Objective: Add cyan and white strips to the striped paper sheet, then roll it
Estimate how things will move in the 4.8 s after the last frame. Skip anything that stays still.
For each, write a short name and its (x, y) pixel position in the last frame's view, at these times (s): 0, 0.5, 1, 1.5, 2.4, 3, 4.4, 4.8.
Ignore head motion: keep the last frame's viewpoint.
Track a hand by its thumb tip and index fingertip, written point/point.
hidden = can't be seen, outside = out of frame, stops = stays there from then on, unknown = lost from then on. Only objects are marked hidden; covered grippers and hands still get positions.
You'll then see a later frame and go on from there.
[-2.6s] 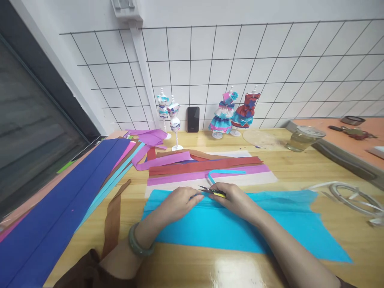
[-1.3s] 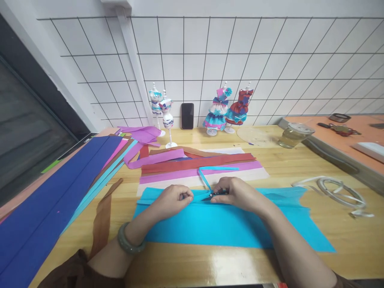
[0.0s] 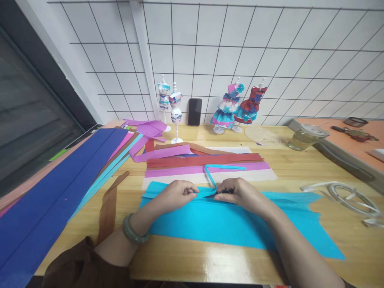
left hand: (196, 195)/(200, 194) (196, 195)/(199, 194) (192, 196)/(199, 190) (193, 196)/(198, 187) (192, 197)/(198, 187) (192, 196)/(198, 185) (192, 195)/(197, 187) (189, 195)/(194, 185)
right hand: (215, 199)/(217, 199) (215, 197)/(218, 199) (215, 195)/(220, 199) (215, 198)/(216, 198) (208, 198)/(209, 195) stops

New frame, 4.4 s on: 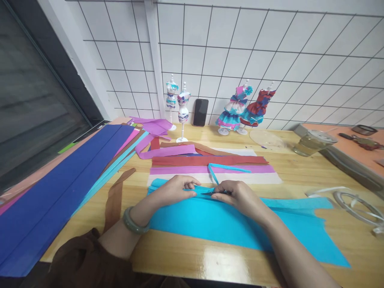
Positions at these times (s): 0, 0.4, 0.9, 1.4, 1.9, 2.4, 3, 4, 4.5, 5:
left hand: (197, 194)/(202, 186) (194, 193)/(198, 184) (190, 192)/(196, 183) (190, 193)/(196, 183) (189, 193)/(195, 184) (189, 192)/(195, 183) (190, 192)/(196, 182) (185, 189)/(191, 179) stops
right hand: (213, 196)/(213, 196) (213, 195)/(214, 196) (213, 197)/(213, 195) (215, 196)/(216, 194) (206, 197)/(205, 193) (206, 197)/(207, 193) stops

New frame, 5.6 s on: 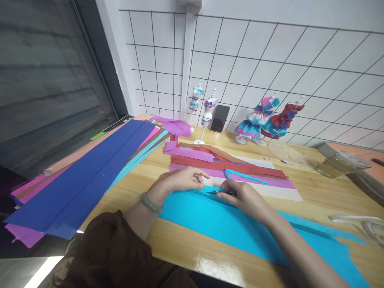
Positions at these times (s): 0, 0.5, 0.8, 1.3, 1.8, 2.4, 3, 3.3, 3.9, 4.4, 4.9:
small yellow and black thread snips: (221, 193) (218, 192) (219, 192) (220, 193) (220, 193) (221, 193) (219, 193) (214, 192) stops
left hand: (203, 188)/(210, 179) (204, 188)/(210, 178) (204, 189)/(211, 178) (204, 189)/(212, 179) (203, 189)/(211, 178) (200, 187)/(206, 178) (200, 187)/(207, 178) (200, 186)/(207, 175) (201, 187)/(208, 171) (201, 187)/(209, 172) (200, 183)/(205, 172)
right hand: (219, 195)/(223, 193) (218, 195)/(221, 197) (219, 195)/(221, 199) (219, 196)/(221, 200) (220, 195)/(222, 200) (222, 195)/(222, 199) (219, 195)/(221, 197) (214, 195)/(215, 195) (212, 194)/(213, 195) (213, 194)/(214, 195) (214, 193)/(216, 196)

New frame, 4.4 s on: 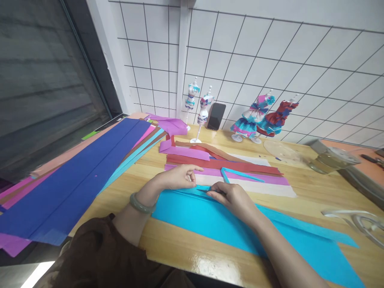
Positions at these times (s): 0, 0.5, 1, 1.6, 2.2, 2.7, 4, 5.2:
small yellow and black thread snips: (209, 190) (210, 190) (211, 189) (208, 187) (203, 185) (202, 186) (203, 186) (195, 184)
left hand: (197, 186)/(205, 171) (196, 183)/(201, 171) (189, 179)/(194, 170) (188, 180)/(195, 169) (187, 180)/(195, 168) stops
right hand: (209, 193)/(210, 195) (211, 193)/(212, 195) (211, 192)/(213, 195) (207, 191)/(209, 191) (201, 189)/(204, 187) (201, 189)/(202, 189) (203, 189)/(205, 191) (194, 186)/(197, 186)

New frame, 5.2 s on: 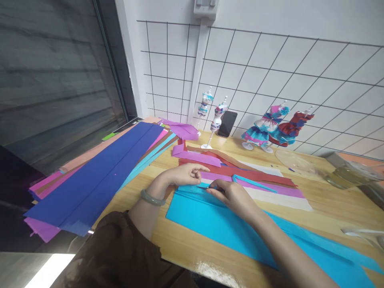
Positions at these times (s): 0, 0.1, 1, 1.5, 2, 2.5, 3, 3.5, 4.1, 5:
small yellow and black thread snips: (209, 189) (209, 189) (210, 189) (210, 189) (208, 186) (207, 186) (209, 182) (212, 178) (216, 176) hidden
left hand: (201, 183)/(210, 172) (201, 184)/(210, 172) (200, 183)/(210, 172) (201, 183)/(210, 173) (202, 183)/(210, 172) (203, 180)/(210, 165) (201, 168)/(202, 164) (198, 167)/(196, 169) (202, 164)/(198, 167) (202, 163)/(197, 166)
right hand: (209, 190)/(210, 191) (208, 190)/(210, 191) (210, 190)/(211, 192) (210, 190)/(211, 193) (205, 189)/(207, 190) (203, 188)/(204, 189) (206, 184)/(207, 186) (209, 179)/(210, 184) (213, 178)/(214, 186) (214, 175)/(213, 185)

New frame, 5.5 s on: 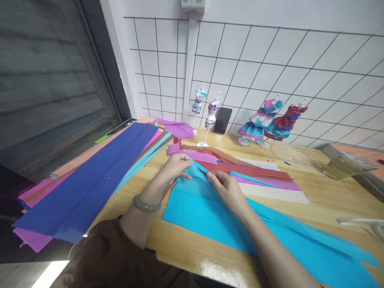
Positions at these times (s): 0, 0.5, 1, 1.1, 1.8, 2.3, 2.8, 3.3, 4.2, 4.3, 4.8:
left hand: (197, 162)/(191, 165) (198, 161)/(195, 165) (200, 162)/(197, 165) (200, 162)/(198, 165) (199, 162)/(198, 166) (200, 162)/(199, 166) (200, 163)/(199, 166) (200, 162)/(198, 167) (204, 165)/(198, 168) (203, 164)/(198, 168) (203, 164)/(201, 170)
right hand: (209, 174)/(212, 185) (209, 174)/(209, 182) (210, 174)/(211, 184) (210, 174)/(211, 184) (209, 174)/(209, 182) (210, 174)/(210, 183) (210, 174)/(210, 183) (210, 174)/(210, 184) (205, 176)/(204, 180) stops

